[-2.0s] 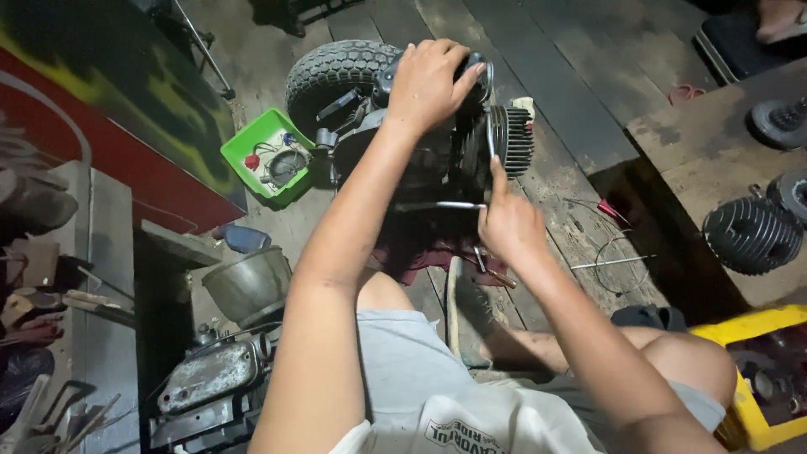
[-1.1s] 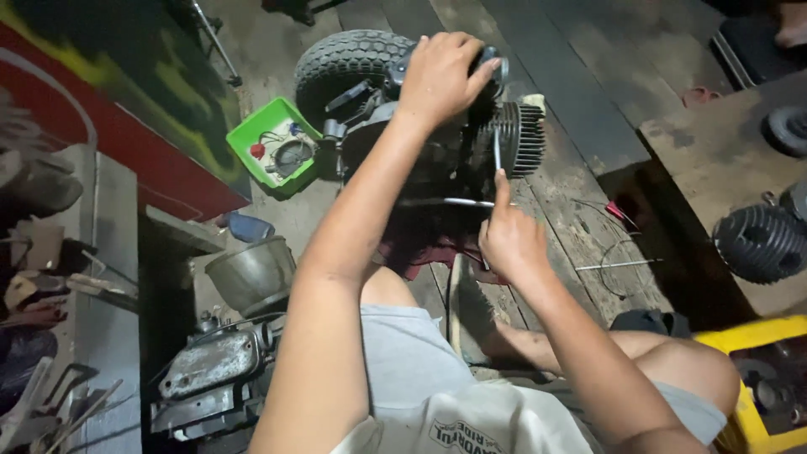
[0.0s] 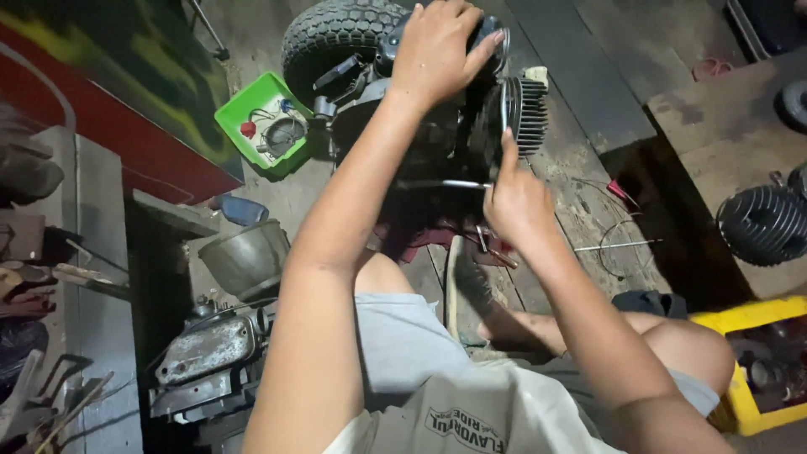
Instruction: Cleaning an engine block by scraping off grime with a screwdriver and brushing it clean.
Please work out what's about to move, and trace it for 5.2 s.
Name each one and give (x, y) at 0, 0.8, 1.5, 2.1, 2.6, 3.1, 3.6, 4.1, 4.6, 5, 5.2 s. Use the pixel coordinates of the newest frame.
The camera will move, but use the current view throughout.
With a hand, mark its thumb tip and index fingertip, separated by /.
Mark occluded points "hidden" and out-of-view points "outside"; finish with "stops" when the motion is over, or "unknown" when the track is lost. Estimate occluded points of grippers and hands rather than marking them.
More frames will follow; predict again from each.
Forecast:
red-handled wire brush: (506, 125) (501, 123) (496, 146) (504, 133) (543, 115) (500, 118) (506, 119) (499, 106) (498, 119) (495, 118) (486, 131)
right hand: (499, 186)/(518, 135) (497, 183)/(512, 133) (490, 200)/(509, 153) (502, 188)/(517, 138) (576, 123)/(557, 104) (510, 123)/(509, 82) (497, 138)/(530, 95) (514, 60)/(535, 70) (505, 81)/(523, 79) (498, 88)/(520, 84) (490, 98)/(511, 95)

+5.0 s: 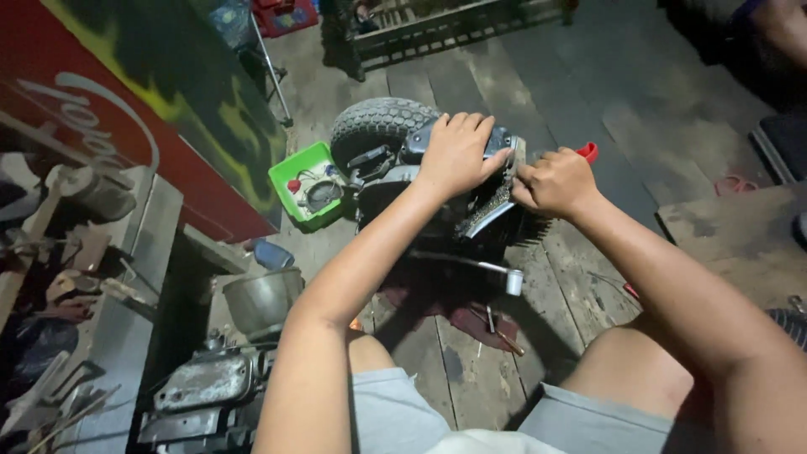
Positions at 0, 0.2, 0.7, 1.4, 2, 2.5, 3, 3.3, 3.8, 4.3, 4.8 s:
red-handled wire brush: (507, 204) (499, 214) (513, 204) (516, 199) (510, 211) (514, 199) (517, 197) (520, 199) (516, 214) (526, 191) (521, 205)
right hand: (511, 181)/(531, 180) (505, 187)/(524, 187) (519, 177)/(535, 181) (525, 176)/(539, 175) (515, 184)/(530, 184) (524, 178)/(538, 179) (527, 173)/(541, 176) (528, 171)/(544, 179) (529, 177)/(546, 187) (540, 163)/(553, 174) (535, 170)/(548, 175)

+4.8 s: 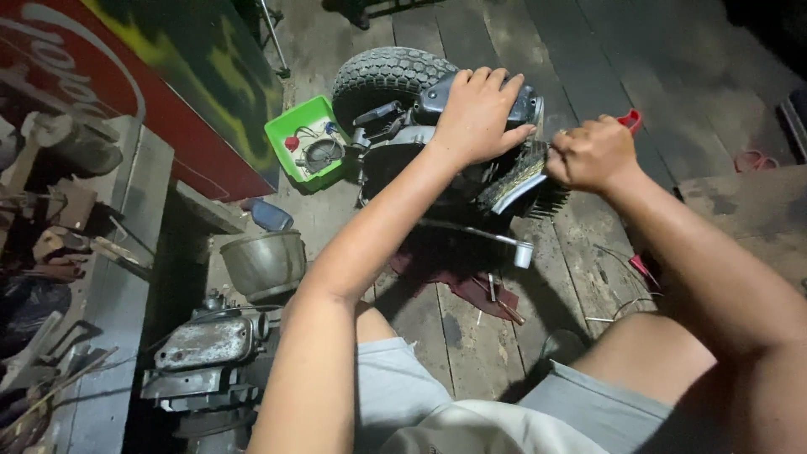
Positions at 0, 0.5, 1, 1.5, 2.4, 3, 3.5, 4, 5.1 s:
red-handled wire brush: (540, 177) (546, 158) (542, 167) (536, 176) (547, 152) (542, 160) (522, 165) (533, 158) (537, 162)
left hand: (529, 124)/(513, 72) (528, 125)/(511, 71) (527, 124)/(510, 72) (527, 126)/(511, 72) (476, 152)/(476, 142) (481, 195)/(484, 125) (484, 194)/(482, 145) (485, 198)/(478, 147) (490, 198)/(482, 149)
right hand: (558, 139)/(572, 146) (566, 131)/(578, 142) (564, 136)/(573, 144) (560, 134)/(573, 147) (568, 134)/(570, 142) (557, 139)/(568, 151) (534, 145)/(553, 151) (548, 141)/(560, 147) (551, 144)/(563, 145)

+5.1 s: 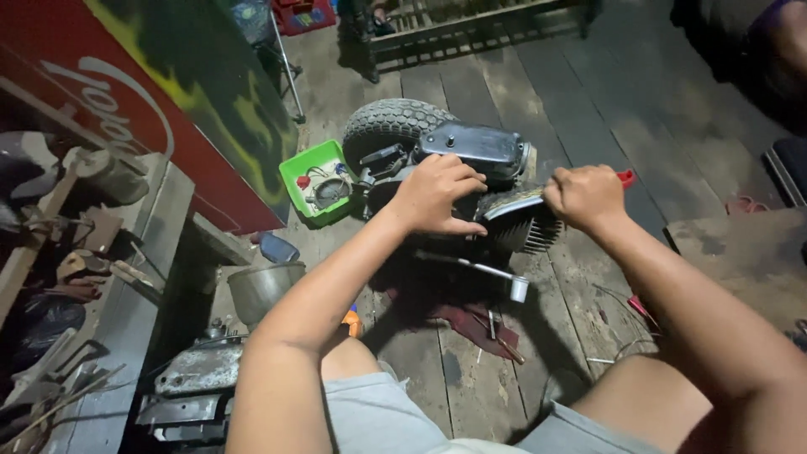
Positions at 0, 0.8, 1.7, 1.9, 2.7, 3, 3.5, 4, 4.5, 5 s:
red-handled wire brush: (536, 199) (530, 199) (535, 203) (531, 206) (535, 206) (527, 216) (541, 201) (527, 216) (532, 207) (536, 209)
right hand: (549, 183)/(560, 184) (546, 183)/(559, 187) (550, 185)/(562, 189) (549, 188)/(561, 192) (549, 189)/(563, 194) (539, 196)/(555, 199) (551, 187)/(564, 191) (540, 196)/(555, 198) (545, 190)/(559, 193) (546, 193)/(561, 196)

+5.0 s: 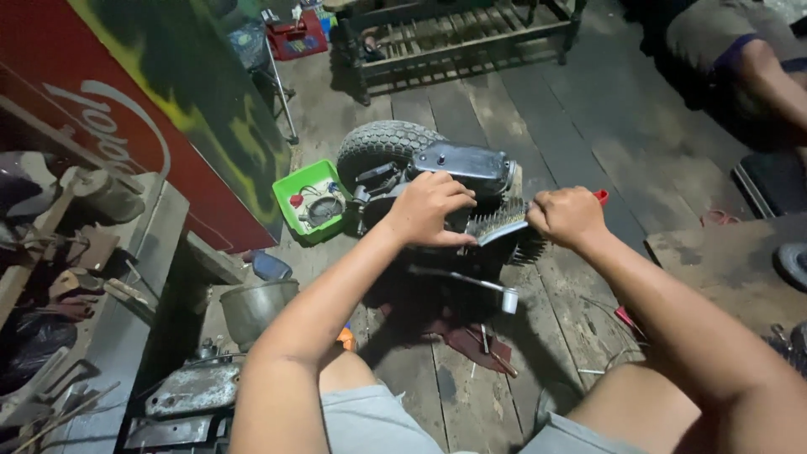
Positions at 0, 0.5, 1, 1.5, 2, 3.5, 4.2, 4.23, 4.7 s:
red-handled wire brush: (522, 223) (526, 219) (527, 209) (518, 217) (528, 207) (520, 214) (521, 213) (527, 209) (529, 206)
right hand: (530, 207)/(546, 210) (538, 201)/(550, 202) (539, 195)/(551, 201) (534, 201)/(546, 203) (541, 192)/(554, 198) (534, 195)/(548, 200) (533, 193)/(548, 199) (538, 190)/(552, 196) (541, 188)/(555, 197)

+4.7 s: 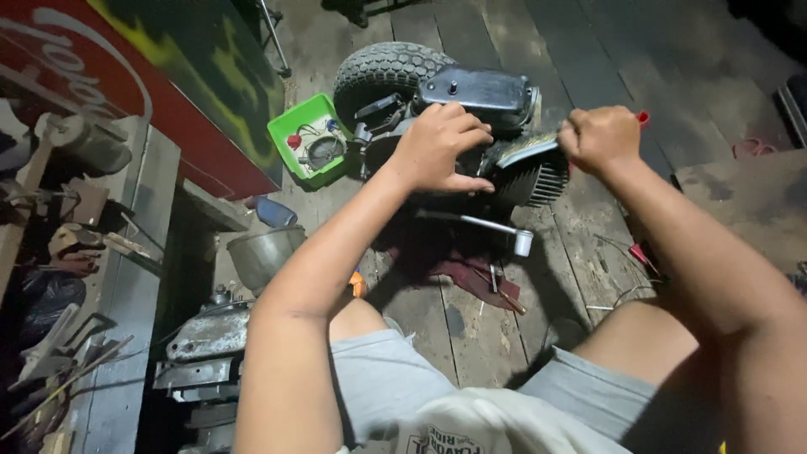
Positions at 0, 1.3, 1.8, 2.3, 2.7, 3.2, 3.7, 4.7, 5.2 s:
red-handled wire brush: (551, 144) (559, 138) (547, 146) (559, 140) (567, 140) (535, 157) (544, 163) (555, 141) (547, 164)
right hand: (566, 123)/(581, 133) (565, 123)/(583, 130) (561, 125)/(578, 132) (579, 118)/(593, 129) (585, 114)/(596, 125) (555, 123)/(572, 135) (564, 132)/(579, 144) (579, 112)/(590, 127) (564, 132)/(582, 144)

